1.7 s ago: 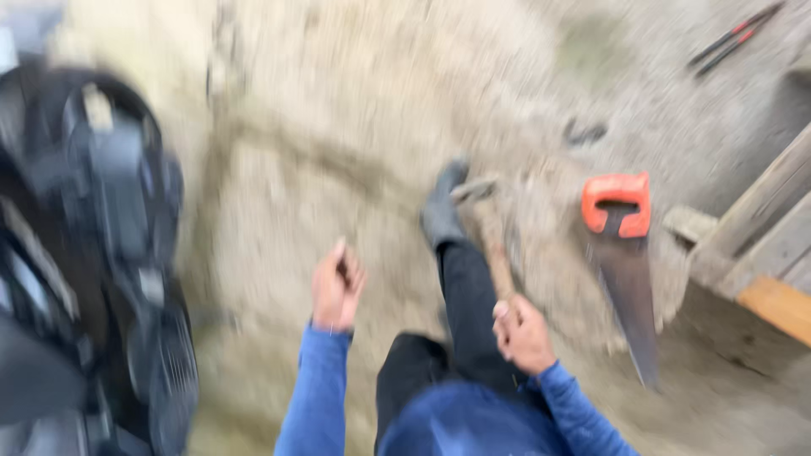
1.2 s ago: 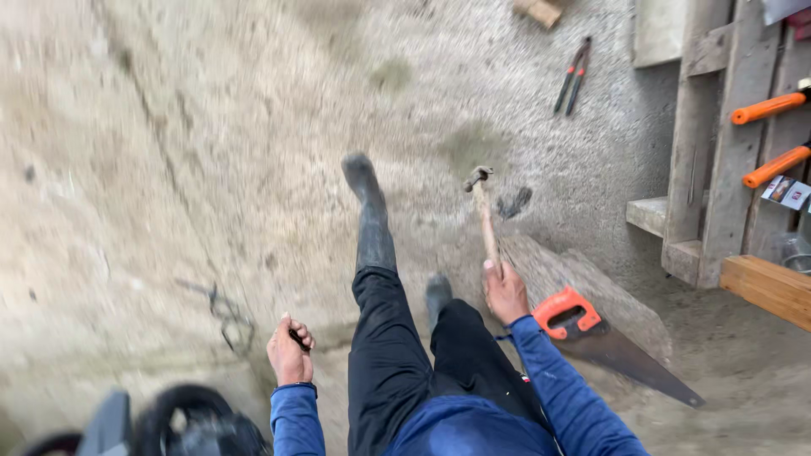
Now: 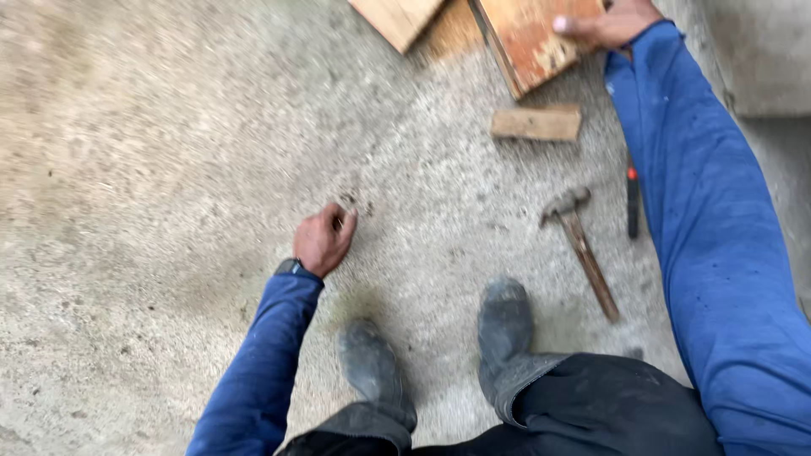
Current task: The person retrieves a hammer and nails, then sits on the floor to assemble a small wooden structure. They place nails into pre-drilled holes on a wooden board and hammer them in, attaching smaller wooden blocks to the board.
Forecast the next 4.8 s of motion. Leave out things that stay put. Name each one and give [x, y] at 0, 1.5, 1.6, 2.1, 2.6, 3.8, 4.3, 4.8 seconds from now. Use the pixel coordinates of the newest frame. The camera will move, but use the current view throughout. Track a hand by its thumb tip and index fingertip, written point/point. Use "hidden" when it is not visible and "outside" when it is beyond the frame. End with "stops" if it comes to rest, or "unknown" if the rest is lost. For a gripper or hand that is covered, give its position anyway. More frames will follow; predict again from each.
worn orange wooden board assembly: [532, 32] [348, 230] [349, 235] [346, 232] [349, 230] [350, 247] [352, 252] [345, 254]
wide pale wooden block: [398, 15] hidden hidden hidden hidden hidden hidden [265, 212]
bunch of nails: [346, 206] hidden [249, 331] stops
left hand: [369, 191]/[350, 206] [310, 309]/[271, 294] [348, 299]/[301, 263] [418, 286]/[440, 183] [409, 283]/[449, 185] [428, 278]/[427, 167] [419, 257]/[430, 170] [417, 280]/[422, 168]
right hand: [528, 9]/[558, 2] [413, 217]/[417, 172] [401, 202]/[406, 160] [429, 258]/[443, 211] [431, 267]/[437, 216] unknown

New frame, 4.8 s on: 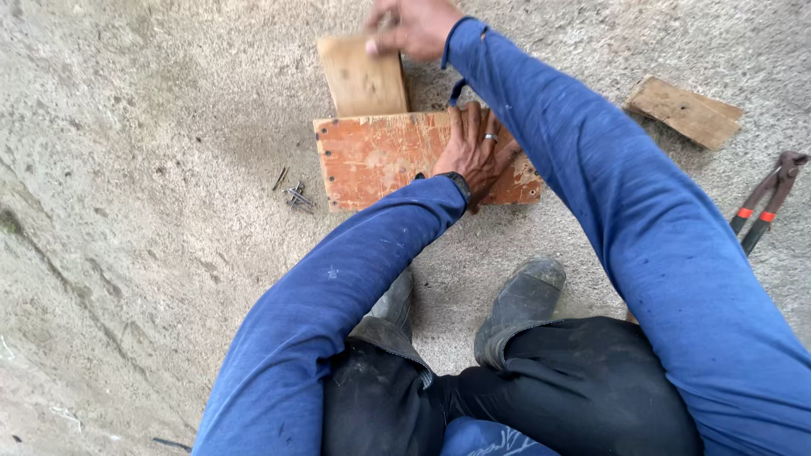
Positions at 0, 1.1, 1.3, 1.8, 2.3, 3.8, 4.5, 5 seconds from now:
worn orange wooden board assembly: [424, 161] [449, 152] [449, 151] [453, 158] [461, 162] [455, 170] [452, 157] [446, 147]
wide pale wooden block: [365, 79] [378, 93] stops
left hand: [483, 219]/[551, 104] [507, 229]/[572, 110] [505, 220]/[569, 106] [505, 221]/[577, 117] [550, 182]/[567, 87] [559, 135]/[552, 107] [507, 224]/[567, 104] [495, 230]/[562, 100]
right hand: [320, 55]/[326, 23] [507, 212]/[522, 172] [511, 201]/[517, 171] [510, 200]/[516, 172] [508, 197]/[508, 179] [491, 212]/[499, 197] [486, 215]/[495, 201] [496, 215]/[506, 200]

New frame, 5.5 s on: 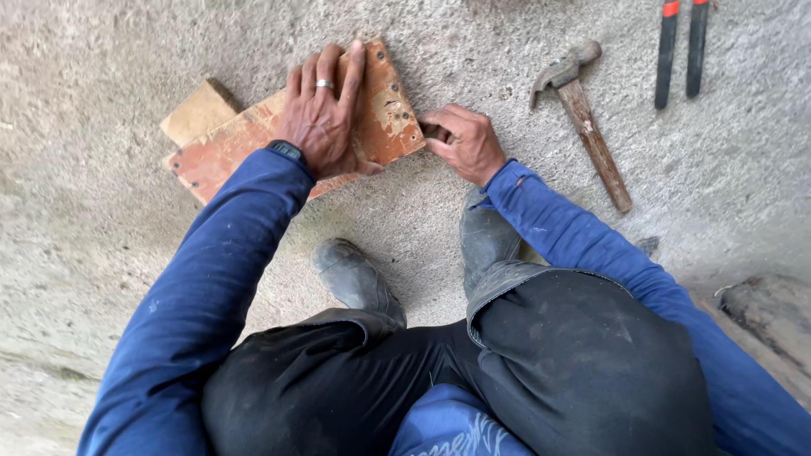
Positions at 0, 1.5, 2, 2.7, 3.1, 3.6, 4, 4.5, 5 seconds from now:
claw hammer with wooden handle: [584, 127] [584, 127] [584, 127] [584, 127] [584, 127] [584, 127] [584, 127] [584, 127] [595, 99]
worn orange wooden board assembly: [302, 129] [293, 132] [293, 132] [286, 141] stops
single metal nail: hidden hidden hidden hidden [341, 54] [369, 49] [380, 76] [392, 69] [401, 55]
few thin rusty nails: hidden [191, 247] [209, 228] [371, 54] [380, 52] stops
left hand: [392, 181]/[366, 16] [304, 130]/[281, 107] [209, 229]/[200, 229] [358, 96]/[366, 77] [357, 25]/[357, 5] [376, 38]/[372, 22] [388, 71]/[378, 61] [398, 66]/[391, 57] [399, 64]/[394, 45]
right hand: [420, 136]/[415, 116] [499, 109]/[500, 89] [504, 91]/[505, 75] [412, 124]/[394, 94] [413, 129]/[393, 101] [418, 130]/[395, 101] [419, 130]/[395, 101] [473, 98]/[485, 62] [588, 112]/[614, 97]

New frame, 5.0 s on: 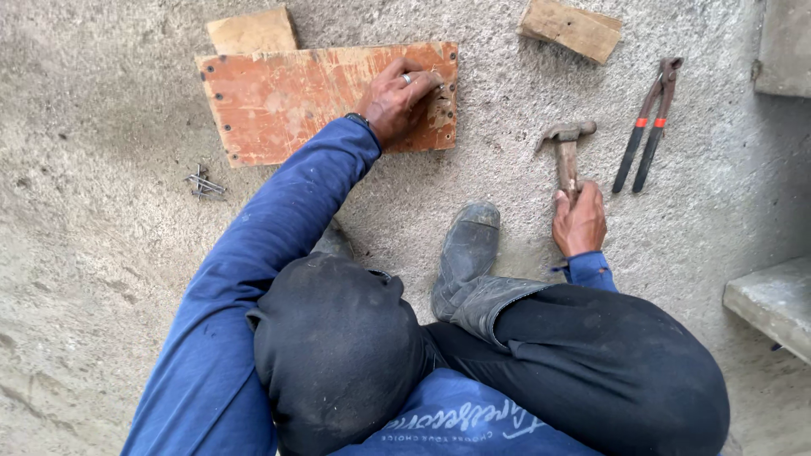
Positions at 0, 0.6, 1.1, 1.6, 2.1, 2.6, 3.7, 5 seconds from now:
claw hammer with wooden handle: [569, 177] [491, 135] [513, 135] [511, 133] [483, 121] [481, 121] [485, 133] [547, 129]
worn orange wooden board assembly: [327, 101] [327, 101] [327, 101] [327, 101] [331, 101] [334, 101] [345, 97] [342, 95]
left hand: [437, 90]/[441, 74] [441, 92]/[444, 78] [446, 92]/[447, 76] [444, 91]/[447, 71] [408, 66]/[399, 38] [409, 105]/[414, 34] [412, 96]/[383, 31] [413, 93]/[391, 31]
right hand: [559, 187]/[579, 182] [499, 163]/[510, 155] [500, 156]/[510, 152] [505, 158]/[513, 159] [483, 146]/[497, 146] [482, 144]/[495, 144] [502, 162]/[505, 143] [508, 140]/[511, 138]

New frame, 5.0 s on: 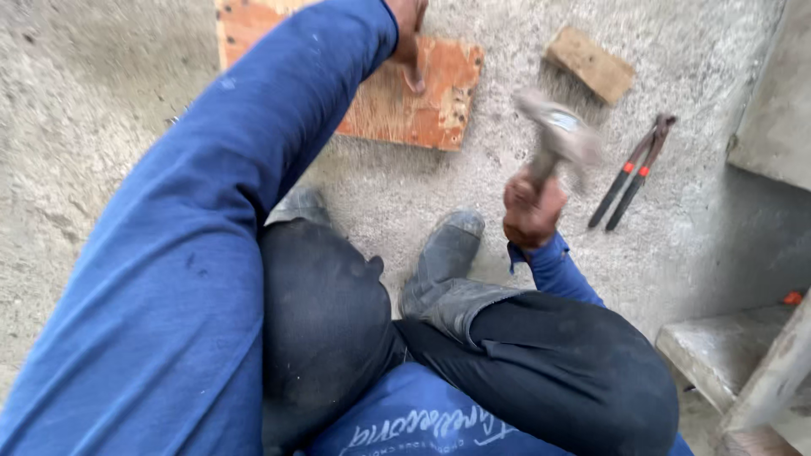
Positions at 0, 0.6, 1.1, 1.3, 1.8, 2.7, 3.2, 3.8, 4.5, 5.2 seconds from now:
claw hammer with wooden handle: [547, 158] [510, 127] [517, 192] [521, 154] [498, 124] [535, 42] [536, 69] [548, 64] [548, 58] [540, 57]
worn orange wooden board assembly: [355, 76] [355, 78] [356, 75] [355, 76] [364, 91] [386, 94] [413, 134] [420, 147] [424, 144] [429, 132]
left hand: [425, 92]/[415, 24] [422, 89]/[411, 24] [425, 95]/[414, 29] [426, 96]/[413, 31] [440, 95]/[420, 30] [440, 21]/[405, 18] [416, 75]/[391, 46] [387, 102]/[379, 84] [390, 101]/[383, 83] [415, 93]/[392, 37]
right hand: [506, 159]/[508, 158] [502, 143]/[506, 149] [503, 185]/[514, 172] [501, 163]/[512, 162] [449, 119]/[479, 119] [503, 45]/[529, 32] [483, 83]/[504, 91] [492, 75]/[516, 80] [497, 76]/[518, 81] [496, 61]/[518, 70]

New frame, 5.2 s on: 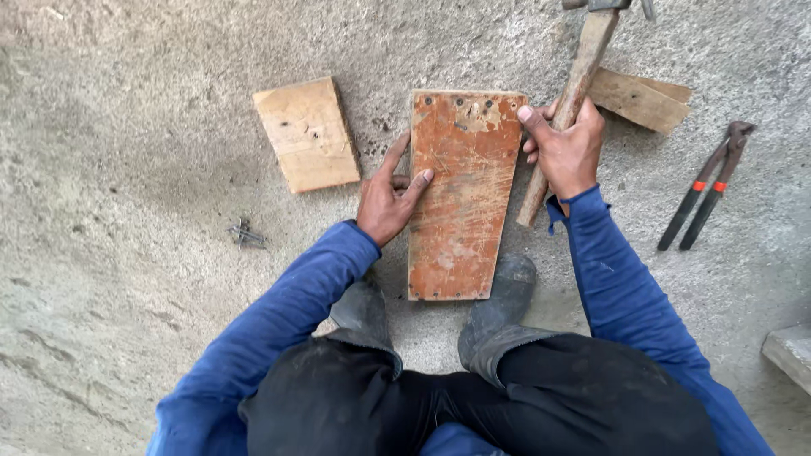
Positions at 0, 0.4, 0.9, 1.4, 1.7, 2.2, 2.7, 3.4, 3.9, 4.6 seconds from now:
claw hammer with wooden handle: [573, 95] [572, 97] [554, 169] [517, 153] [600, 174] [564, 138] [621, 206] [586, 122] [549, 161] [536, 176]
worn orange wooden board assembly: [463, 193] [462, 189] [462, 178] [461, 180] [465, 175] [463, 179] [463, 176] [462, 190] [460, 202] [453, 211]
left hand: [441, 170]/[410, 115] [437, 172]/[402, 138] [439, 163]/[423, 162] [440, 163]/[422, 156] [438, 162]/[424, 159] [441, 159]/[424, 154] [441, 156]/[421, 159] [443, 167]/[422, 164] [431, 197]/[419, 195] [424, 210]/[417, 202]
right hand: [524, 108]/[550, 111] [531, 103]/[556, 105] [540, 218]/[523, 211] [530, 204]/[527, 213] [529, 226]/[539, 224] [557, 192]/[545, 197] [586, 213]/[564, 206] [538, 153]/[545, 150] [507, 189]/[512, 180] [501, 204]/[507, 195]

